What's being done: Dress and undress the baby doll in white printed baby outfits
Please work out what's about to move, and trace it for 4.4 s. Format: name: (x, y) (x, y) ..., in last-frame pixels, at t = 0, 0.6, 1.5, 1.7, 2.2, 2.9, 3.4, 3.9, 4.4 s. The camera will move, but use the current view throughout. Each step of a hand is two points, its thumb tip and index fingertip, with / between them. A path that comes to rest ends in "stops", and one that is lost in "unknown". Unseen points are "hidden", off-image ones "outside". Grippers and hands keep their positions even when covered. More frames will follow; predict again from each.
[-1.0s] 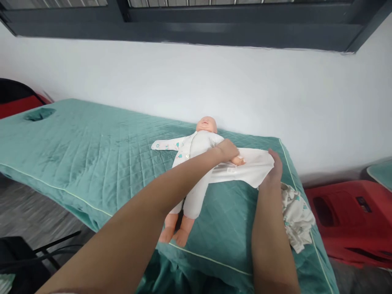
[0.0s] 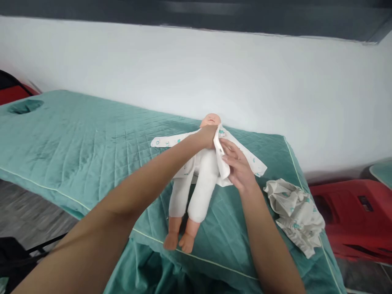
baby doll: (205, 163) (205, 163) (205, 163) (205, 163) (205, 163) (206, 158) (204, 153) stops
white printed baby jacket: (211, 155) (202, 155) (203, 155) (203, 157) (200, 158) (205, 151) (205, 147) stops
right hand: (222, 156)/(221, 140) (213, 162)/(210, 151) (219, 189)/(223, 178) (222, 188)/(223, 181) (225, 196)/(227, 182) (229, 146)/(225, 144) unknown

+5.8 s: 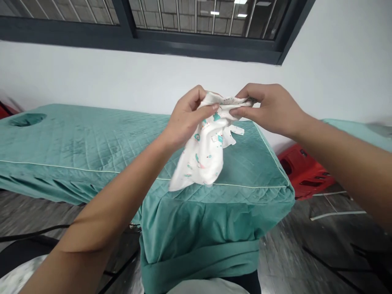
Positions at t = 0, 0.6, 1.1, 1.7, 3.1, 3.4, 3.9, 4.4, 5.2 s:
white printed baby pants: (204, 145) (206, 144) (207, 156) (213, 154) (205, 155) (207, 155) (207, 168) (205, 172) (208, 166)
left hand: (216, 105)/(210, 107) (207, 108)/(201, 102) (212, 127)/(210, 124) (215, 139)/(217, 136) (205, 132)/(207, 134) (208, 137)/(210, 137) (215, 151)/(214, 152) (212, 161)/(211, 163) (215, 142)/(216, 142)
right hand: (238, 101)/(237, 108) (223, 125)/(219, 117) (212, 100)/(215, 114) (220, 115)/(216, 123) (207, 137)/(204, 139) (213, 133)/(207, 134) (217, 158)/(214, 158) (218, 164)/(216, 161) (223, 146)/(223, 146)

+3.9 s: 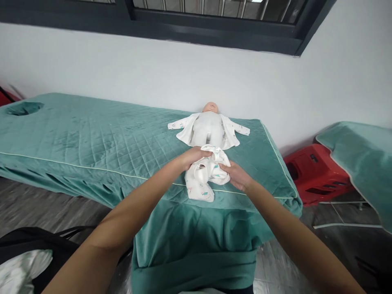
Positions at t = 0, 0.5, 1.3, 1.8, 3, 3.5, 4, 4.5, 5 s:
white printed baby pants: (206, 171) (205, 175) (207, 165) (208, 151) (204, 146) (205, 144) (203, 146) (207, 157) (203, 164)
left hand: (216, 155)/(214, 156) (212, 165)/(210, 167) (216, 145)/(217, 144) (210, 130)/(209, 130) (199, 127)/(197, 131) (206, 138)/(206, 131) (199, 131)/(198, 132) (204, 149)/(207, 152) (193, 164)/(191, 170)
right hand: (218, 164)/(215, 162) (219, 168)/(216, 165) (225, 149)/(225, 148) (222, 138)/(222, 138) (202, 137)/(199, 132) (205, 131)/(207, 131) (201, 138)/(199, 138) (206, 146)/(203, 147) (206, 150)/(204, 152)

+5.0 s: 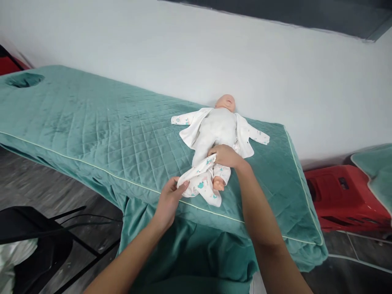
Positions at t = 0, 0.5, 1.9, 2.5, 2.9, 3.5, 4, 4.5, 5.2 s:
white printed baby pants: (205, 179) (206, 176) (208, 157) (208, 157) (207, 160) (215, 146) (215, 150) (214, 154) (215, 153)
left hand: (191, 181)/(188, 185) (193, 173)/(189, 180) (200, 133)/(200, 133) (198, 130)/(202, 135) (207, 146)/(209, 141) (207, 114)/(203, 121) (206, 121)/(202, 125) (203, 128)/(203, 128) (203, 124)/(198, 125)
right hand: (211, 159)/(208, 161) (211, 158)/(208, 161) (215, 145)/(220, 146) (219, 145)/(224, 149) (215, 151)/(221, 152) (240, 132)/(241, 134) (238, 129)/(243, 130) (234, 139)/(237, 139) (234, 142)/(235, 139)

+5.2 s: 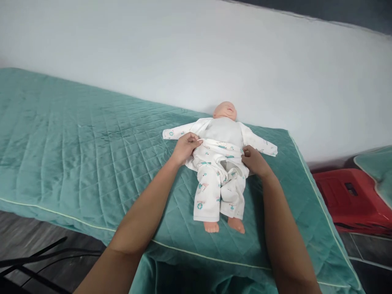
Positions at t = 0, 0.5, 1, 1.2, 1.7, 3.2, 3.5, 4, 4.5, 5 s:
left hand: (205, 142)/(198, 143) (201, 156)/(205, 150) (203, 151)/(205, 144) (204, 147)/(205, 144) (204, 145)/(202, 147) (213, 144)/(212, 144) (212, 132)/(209, 134) (208, 133)/(205, 135) (210, 139)/(209, 139) (217, 140)/(211, 139)
right hand: (242, 159)/(242, 155) (242, 161)/(241, 160) (241, 158)/(238, 152) (242, 156)/(239, 152) (241, 154)/(241, 154) (231, 154)/(237, 151) (232, 140)/(237, 141) (242, 135)/(245, 138) (241, 142)/(241, 139) (235, 139)/(234, 135)

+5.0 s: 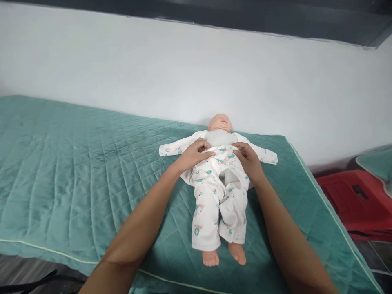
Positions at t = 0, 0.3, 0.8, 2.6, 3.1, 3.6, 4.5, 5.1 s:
left hand: (214, 153)/(209, 152) (208, 145)/(203, 148) (204, 148)/(197, 152) (200, 156)/(200, 158) (199, 160)/(203, 156) (200, 165)/(205, 160) (198, 158)/(201, 156) (204, 164)/(210, 159)
right hand: (234, 151)/(232, 147) (234, 150)/(233, 146) (241, 156)/(241, 154) (237, 162)/(237, 160) (237, 165)/(239, 162) (237, 167)/(236, 164) (238, 165)/(236, 166) (235, 164)/(232, 163)

